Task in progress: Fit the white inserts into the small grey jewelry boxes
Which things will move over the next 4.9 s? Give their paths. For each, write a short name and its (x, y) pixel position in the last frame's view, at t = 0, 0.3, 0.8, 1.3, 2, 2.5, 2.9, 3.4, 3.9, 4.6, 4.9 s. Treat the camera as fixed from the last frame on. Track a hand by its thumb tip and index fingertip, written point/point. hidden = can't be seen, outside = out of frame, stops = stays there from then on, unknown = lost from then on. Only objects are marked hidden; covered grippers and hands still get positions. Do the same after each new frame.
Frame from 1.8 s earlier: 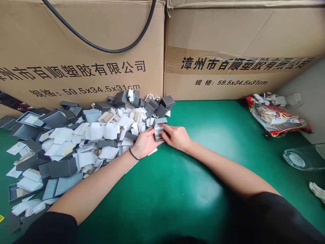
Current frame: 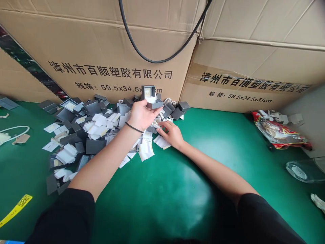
small grey hinged jewelry box: (151, 97) (147, 93) (147, 93) (171, 113) (177, 126) (182, 130) stops
flat white lid liner insert: (159, 129) (171, 120) (172, 122) (180, 122) (189, 124) (183, 130) stops
left hand: (150, 101)/(153, 94) (145, 97)/(148, 91) (145, 96)/(149, 91) (166, 113)/(176, 112) (172, 125)/(179, 124) (177, 128)/(182, 127) (178, 129)/(181, 127) (177, 128)/(181, 129) stops
right hand: (158, 129)/(158, 126) (173, 124)/(173, 125) (172, 128)/(169, 125) (178, 128)/(178, 122) (191, 128)/(190, 120) (192, 128)/(187, 126) (189, 128)/(185, 124) (189, 128)/(183, 123) (188, 128)/(185, 127) (187, 128)/(184, 128) (188, 128)/(182, 123)

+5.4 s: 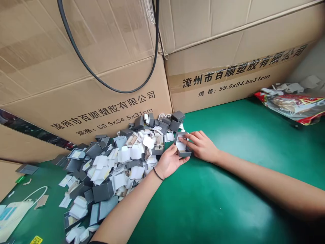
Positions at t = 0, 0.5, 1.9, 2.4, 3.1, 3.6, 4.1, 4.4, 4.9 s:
small grey hinged jewelry box: (182, 145) (182, 146) (160, 126) (156, 125) (172, 132) (175, 137) (177, 137) (176, 137) (172, 138)
flat white lid liner insert: (181, 143) (181, 142) (160, 121) (155, 120) (173, 126) (175, 133) (176, 131) (175, 131) (172, 132)
white folded cushion insert: hidden hidden hidden hidden (188, 136) (190, 133) (192, 141) stops
left hand: (178, 144)/(182, 142) (178, 146)/(181, 139) (155, 130)/(167, 123) (153, 130)/(165, 122) (169, 136)/(181, 131) (172, 139)/(180, 134) (172, 137)/(178, 133) (171, 137)/(178, 133) (168, 138)/(176, 135)
right hand: (191, 144)/(180, 139) (191, 149)/(182, 150) (166, 160)/(167, 160) (175, 156)/(171, 144) (180, 146)/(178, 145) (191, 138)/(189, 130) (193, 146)/(189, 136) (192, 147)/(190, 135) (193, 148)/(188, 137)

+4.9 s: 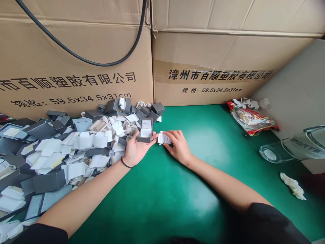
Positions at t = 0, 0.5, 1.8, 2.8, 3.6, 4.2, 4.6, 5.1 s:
small grey hinged jewelry box: (145, 131) (146, 131) (150, 132) (148, 134) (157, 139) (157, 140) (157, 136) (157, 136)
white folded cushion insert: (164, 138) (161, 140) (164, 141) (163, 140) (167, 132) (164, 139) (163, 140) (161, 141)
left hand: (141, 130)/(150, 129) (139, 130)/(150, 132) (145, 131)/(155, 132) (144, 132)/(153, 132) (158, 150)/(156, 134) (161, 150)/(158, 132) (159, 145)/(156, 128) (158, 144)/(155, 127)

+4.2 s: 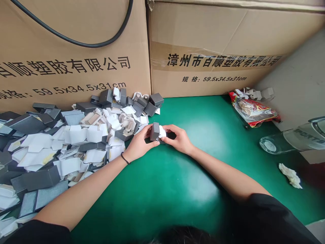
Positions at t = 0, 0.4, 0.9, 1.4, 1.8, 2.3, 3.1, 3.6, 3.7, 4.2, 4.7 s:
small grey hinged jewelry box: (155, 133) (156, 129) (155, 129) (153, 127) (152, 127) (151, 127) (157, 127) (158, 127) (158, 128) (158, 128) (157, 132)
white folded cushion insert: (162, 132) (162, 133) (160, 134) (157, 134) (155, 127) (154, 127) (161, 131) (162, 134) (162, 135) (163, 137) (162, 139)
left hand: (159, 143)/(156, 124) (157, 138)/(154, 120) (156, 137)/(152, 119) (153, 135)/(149, 119) (151, 131)/(149, 120) (151, 131)/(150, 122) (156, 134)/(155, 121) (156, 135)/(156, 123) (157, 135)/(156, 123) (157, 135)/(158, 123) (159, 137)/(157, 125)
right hand: (162, 138)/(160, 128) (161, 140)/(160, 129) (159, 141)/(158, 129) (160, 141)/(155, 130) (160, 143)/(157, 134) (163, 138)/(160, 134) (163, 136)/(163, 129) (162, 137)/(159, 135) (162, 138)/(159, 136) (161, 138)/(158, 135) (160, 141)/(156, 136)

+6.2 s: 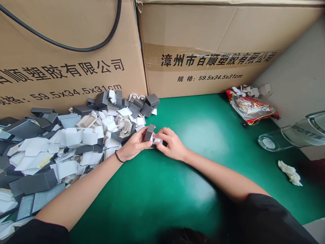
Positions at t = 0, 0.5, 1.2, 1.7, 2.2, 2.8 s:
left hand: (153, 142)/(154, 127) (154, 141)/(152, 123) (154, 144)/(153, 122) (154, 142)/(152, 123) (153, 139)/(150, 121) (150, 134)/(154, 123)
right hand: (157, 142)/(153, 139) (156, 142)/(152, 134) (158, 143)/(155, 140) (157, 143)/(153, 139) (156, 141)/(153, 138) (152, 147)/(151, 138)

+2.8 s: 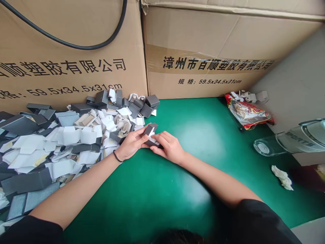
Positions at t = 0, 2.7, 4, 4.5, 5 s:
small grey hinged jewelry box: (152, 136) (146, 135) (154, 138) (153, 133) (179, 108)
white folded cushion insert: (153, 138) (146, 138) hidden hidden hidden
left hand: (150, 136)/(153, 125) (139, 130)/(144, 126) (145, 145)/(153, 138) (145, 141)/(150, 132) (173, 115)/(180, 109)
right hand: (151, 149)/(150, 140) (160, 141)/(153, 131) (150, 139)/(149, 136) (149, 144)/(145, 126) (177, 112)/(177, 106)

